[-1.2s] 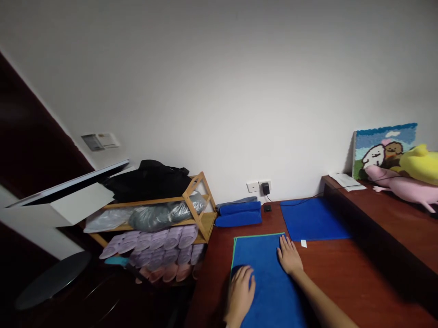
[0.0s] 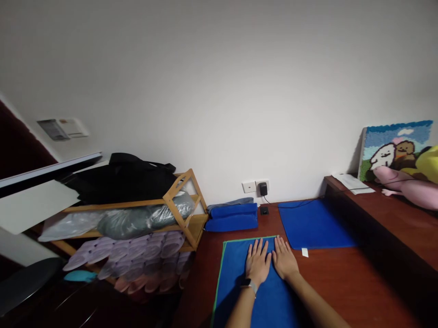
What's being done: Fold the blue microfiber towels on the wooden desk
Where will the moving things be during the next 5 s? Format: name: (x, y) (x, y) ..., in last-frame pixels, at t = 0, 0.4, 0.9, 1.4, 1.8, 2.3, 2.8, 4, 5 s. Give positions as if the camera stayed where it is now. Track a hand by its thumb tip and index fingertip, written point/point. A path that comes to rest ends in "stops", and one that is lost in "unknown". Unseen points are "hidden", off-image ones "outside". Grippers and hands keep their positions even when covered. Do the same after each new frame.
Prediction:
blue microfiber towel with green trim: (253, 284) (252, 281) (251, 285) (252, 286) (252, 287) (255, 297) (253, 300) (252, 306) (254, 311)
left hand: (269, 255)/(267, 241) (270, 250)/(269, 238) (231, 253)/(226, 241) (239, 249)/(235, 236) (269, 270)/(265, 252) (232, 281)/(225, 263) (285, 296)/(280, 272) outside/(285, 297) outside/(222, 311)
right hand: (273, 252)/(274, 239) (272, 250)/(274, 238) (273, 250)/(275, 238) (272, 248)/(274, 236) (273, 265)/(274, 250) (275, 273)/(278, 257) (279, 290)/(277, 270) outside/(281, 299) outside/(291, 315)

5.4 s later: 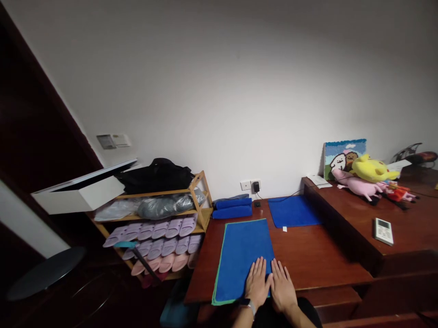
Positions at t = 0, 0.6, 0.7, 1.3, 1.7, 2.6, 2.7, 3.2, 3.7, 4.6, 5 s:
left hand: (270, 274)/(267, 259) (228, 284)/(224, 269) (228, 285)/(224, 269) (232, 275)/(228, 258) (253, 254)/(249, 243) (232, 271)/(228, 257) (231, 272)/(227, 257) (260, 247)/(258, 236) (234, 251)/(228, 241) (257, 232)/(254, 224) (237, 232)/(232, 225)
right hand: (271, 278)/(269, 264) (271, 277)/(272, 263) (270, 273)/(271, 260) (264, 258)/(267, 248) (265, 258)/(265, 247) (263, 245)/(265, 236) (263, 245)/(265, 236) (264, 247)/(265, 237) (263, 241)/(265, 233) (261, 231)/(263, 224) (261, 230)/(264, 223)

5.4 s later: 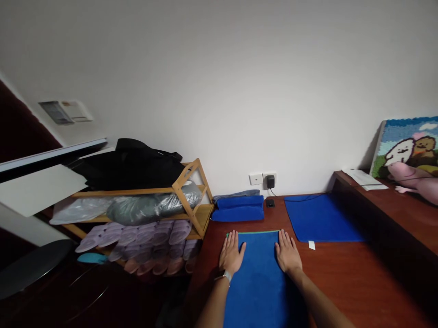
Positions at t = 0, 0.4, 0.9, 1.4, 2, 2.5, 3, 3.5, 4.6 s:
left hand: (244, 243)/(237, 230) (243, 238)/(237, 226) (271, 239)/(267, 227) (241, 237)/(233, 227) (252, 238)/(249, 224) (249, 261)/(242, 246) (244, 262)/(238, 245) (284, 272)/(281, 252) (247, 281)/(242, 260)
right hand: (276, 243)/(279, 231) (274, 238)/(278, 227) (275, 237)/(277, 226) (275, 237)/(278, 226) (276, 245)/(278, 232) (275, 245)/(278, 233) (279, 268)/(282, 252) (280, 270)/(279, 252) (284, 288)/(284, 267)

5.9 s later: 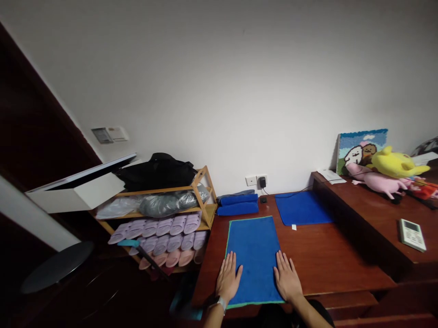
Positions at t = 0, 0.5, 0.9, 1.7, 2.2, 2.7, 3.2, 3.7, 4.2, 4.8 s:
left hand: (240, 266)/(235, 251) (272, 272)/(269, 256) (234, 274)/(228, 259) stops

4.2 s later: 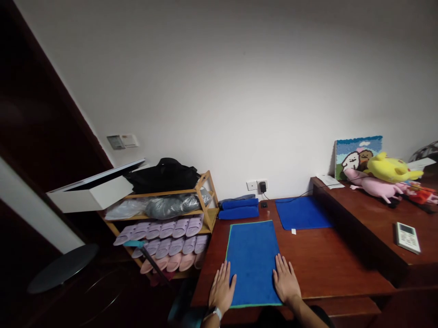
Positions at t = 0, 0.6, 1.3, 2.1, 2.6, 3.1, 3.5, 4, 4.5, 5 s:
left hand: (234, 276)/(230, 261) (234, 275)/(229, 262) (245, 272)/(241, 257) (234, 285)/(229, 270) (235, 282)/(230, 266) (264, 258)/(260, 246) (238, 271)/(232, 259) (237, 271)/(233, 257) (263, 252)/(259, 241) (237, 256)/(232, 246)
right hand: (274, 270)/(276, 256) (274, 270)/(275, 257) (275, 269)/(276, 256) (275, 273)/(277, 259) (272, 259)/(274, 248) (272, 260)/(273, 248) (273, 262)/(275, 250) (271, 254)/(274, 243) stops

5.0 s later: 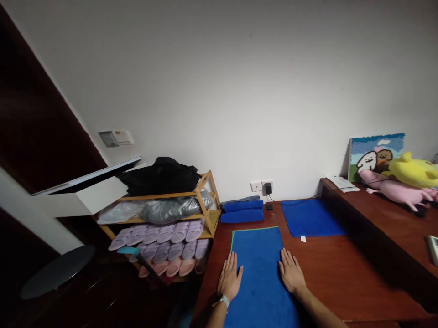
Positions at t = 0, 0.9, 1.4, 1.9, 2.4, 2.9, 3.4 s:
blue microfiber towel with green trim: (260, 273) (258, 261) (258, 268) stops
left hand: (241, 265)/(237, 253) (269, 253)/(267, 240) (236, 257)/(231, 246) (237, 258)/(232, 245) (241, 250)/(236, 240) (255, 238)/(249, 230) (233, 265)/(230, 252)
right hand: (280, 261)/(281, 249) (276, 252)/(277, 241) (277, 252)/(277, 241) (273, 239)/(275, 230) stops

